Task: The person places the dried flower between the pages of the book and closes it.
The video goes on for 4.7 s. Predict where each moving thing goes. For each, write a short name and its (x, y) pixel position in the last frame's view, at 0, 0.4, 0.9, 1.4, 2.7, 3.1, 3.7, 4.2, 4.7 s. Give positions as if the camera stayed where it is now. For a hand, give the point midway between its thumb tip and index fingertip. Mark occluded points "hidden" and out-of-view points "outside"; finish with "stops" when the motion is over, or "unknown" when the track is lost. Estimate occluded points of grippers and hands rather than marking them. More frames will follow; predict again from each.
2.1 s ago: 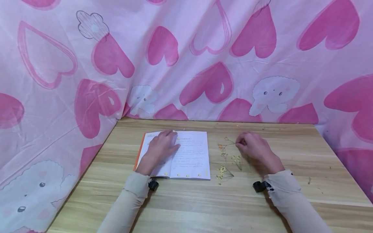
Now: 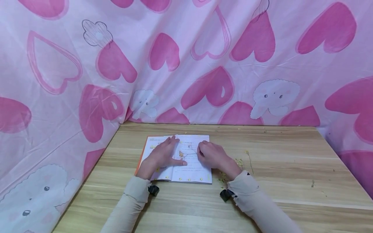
left hand: (183, 152) (183, 152) (199, 163) (212, 169) (199, 145) (190, 141) (167, 139) (155, 137) (152, 146)
right hand: (200, 154) (204, 146) (206, 146) stops

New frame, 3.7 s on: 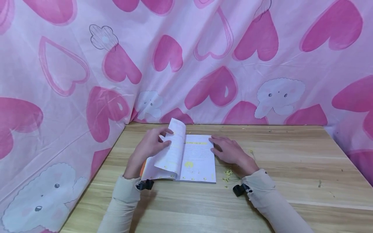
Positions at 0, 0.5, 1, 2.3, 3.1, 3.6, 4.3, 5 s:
small yellow dried flower sprig: hidden hidden hidden hidden (229, 157) (225, 154) (224, 157) (211, 150)
left hand: (171, 138) (159, 137) (157, 146) (186, 149) (186, 149) (187, 149) (187, 152) (188, 152)

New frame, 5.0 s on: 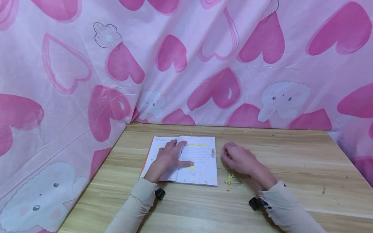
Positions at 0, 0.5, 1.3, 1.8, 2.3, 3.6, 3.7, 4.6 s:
small yellow dried flower sprig: (214, 153) (200, 151) (196, 155) (195, 155) (195, 155) (195, 155) (195, 155) hidden
left hand: (190, 154) (190, 154) (190, 153) (190, 153) (189, 154) (217, 175) (217, 175) (210, 167)
right hand: (224, 157) (209, 155) (204, 158) (209, 147) (210, 147) (210, 147) (210, 147) (215, 140)

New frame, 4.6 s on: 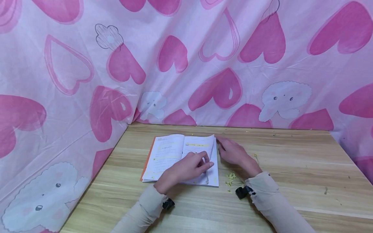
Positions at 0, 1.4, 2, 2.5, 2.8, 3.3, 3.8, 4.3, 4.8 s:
left hand: (211, 167) (200, 142) (191, 135) (180, 131) (175, 137) (170, 141) (165, 146) (161, 148) (181, 143)

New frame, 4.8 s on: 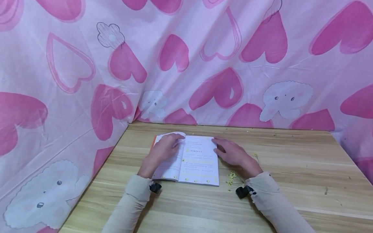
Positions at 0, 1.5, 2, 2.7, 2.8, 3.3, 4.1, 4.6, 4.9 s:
bushy yellow dried flower sprig: (233, 177) (233, 177) (233, 177) (233, 177) (233, 177) (233, 177) (231, 175) (229, 170) (229, 168)
left hand: (181, 142) (185, 149) stops
right hand: (214, 145) (216, 144) (225, 147) (235, 168) (237, 171) (243, 180) (243, 177) (243, 175) (242, 173)

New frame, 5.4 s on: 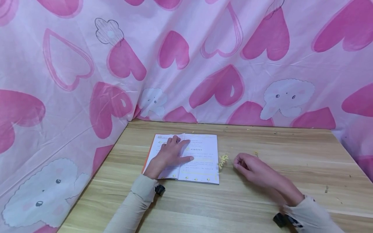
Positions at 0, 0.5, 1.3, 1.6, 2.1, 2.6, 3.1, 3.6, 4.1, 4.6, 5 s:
bushy yellow dried flower sprig: (224, 161) (208, 155) (199, 146) stops
left hand: (191, 150) (191, 150) (192, 150) (192, 150) (192, 150) (192, 150) (191, 151) (194, 156) (212, 174) (215, 174) (220, 171)
right hand: (236, 168) (220, 162) (209, 152) (208, 153) (208, 154) (214, 147) (215, 144) stops

